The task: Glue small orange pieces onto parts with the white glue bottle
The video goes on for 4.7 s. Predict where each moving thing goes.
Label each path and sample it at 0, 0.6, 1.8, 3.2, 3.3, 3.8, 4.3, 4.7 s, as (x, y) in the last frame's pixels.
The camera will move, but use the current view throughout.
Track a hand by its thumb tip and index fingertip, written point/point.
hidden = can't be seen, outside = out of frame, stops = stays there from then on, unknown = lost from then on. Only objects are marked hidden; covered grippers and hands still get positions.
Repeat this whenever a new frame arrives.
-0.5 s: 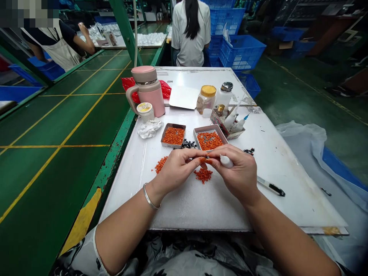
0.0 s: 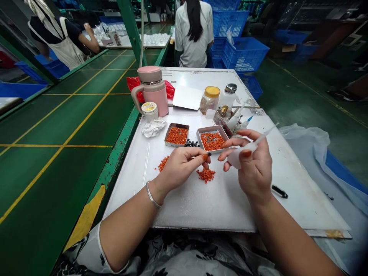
white glue bottle: (241, 154) (265, 145) (264, 148) (266, 145) (267, 144) (252, 139) (184, 162) (178, 163)
small black part: (209, 154) (209, 154) (210, 157) (211, 158) (211, 158) (189, 138) (129, 112) (121, 111)
left hand: (209, 156)/(210, 166) (209, 155)/(209, 166) (210, 158)/(210, 168) (210, 158)/(210, 167) (210, 158)/(211, 167) (189, 141)/(193, 145) (133, 115)/(136, 119) (125, 114)/(129, 119)
right hand: (242, 149)/(238, 134) (265, 148)/(260, 142) (266, 147)/(255, 145) (271, 144)/(258, 143) (274, 142)/(260, 143) (244, 143)/(253, 135) (182, 165)/(178, 165) (179, 164)/(177, 166)

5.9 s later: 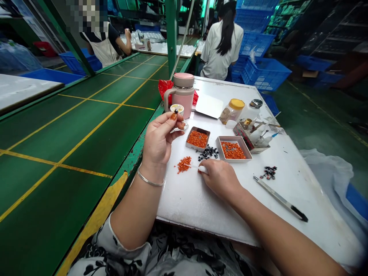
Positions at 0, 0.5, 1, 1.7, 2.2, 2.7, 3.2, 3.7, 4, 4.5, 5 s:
white glue bottle: (203, 169) (214, 163) (252, 154) (247, 156) (245, 156) (252, 156) (254, 162) (251, 163) (251, 163) (251, 166) (255, 165)
small black part: (176, 112) (190, 120) (227, 156) (226, 158) (225, 157) (225, 154) (227, 153) stops
left hand: (178, 115)/(181, 118) (194, 125)/(195, 128) (225, 157)/(225, 165) (221, 159)/(225, 166) (221, 158)/(224, 164) (222, 155)/(225, 162) (230, 155)/(230, 162) (232, 156)/(229, 166) (231, 156)/(230, 164) (231, 157)/(232, 163) (229, 155)/(228, 163)
right hand: (205, 170)/(201, 171) (206, 164)/(204, 165) (234, 155)/(234, 156) (230, 157)/(231, 159) (229, 155)/(230, 159) (234, 150)/(233, 153) (234, 153)/(232, 152) (230, 155)/(228, 154) (230, 155)/(230, 152) (231, 157)/(230, 156) (235, 155)/(232, 152)

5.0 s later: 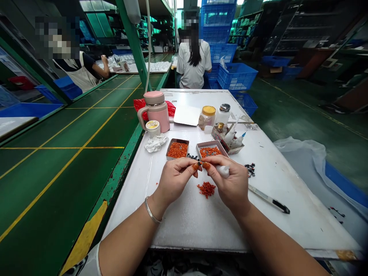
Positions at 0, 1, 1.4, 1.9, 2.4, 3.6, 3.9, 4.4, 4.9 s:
white glue bottle: (223, 171) (221, 170) (221, 172) (221, 171) (218, 171) (266, 158) (274, 157) (236, 153) (220, 163)
left hand: (200, 165)/(202, 173) (197, 165)/(201, 172) (199, 166)/(203, 172) (198, 165)/(202, 171) (196, 166)/(202, 169) (188, 157)/(189, 155) (186, 161)/(188, 161) (184, 165)/(186, 166) (184, 160)/(188, 158)
right hand: (205, 164)/(201, 162) (203, 163)/(201, 163) (204, 165)/(201, 166) (202, 164)/(200, 162) (201, 165)/(199, 165) (253, 160)/(251, 162) (262, 158)/(259, 156) (222, 153)/(219, 154) (208, 162)/(206, 163)

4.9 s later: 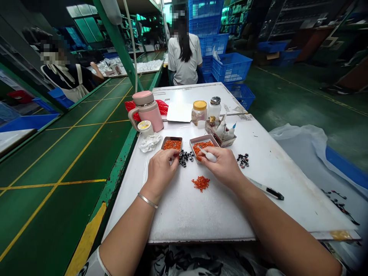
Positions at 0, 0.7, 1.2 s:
white glue bottle: (210, 156) (209, 157) (247, 136)
left hand: (177, 156)/(180, 154) (183, 162)/(187, 161) (176, 153)/(182, 152)
right hand: (199, 157)/(197, 158) (197, 156)/(195, 157) (240, 134)/(232, 143)

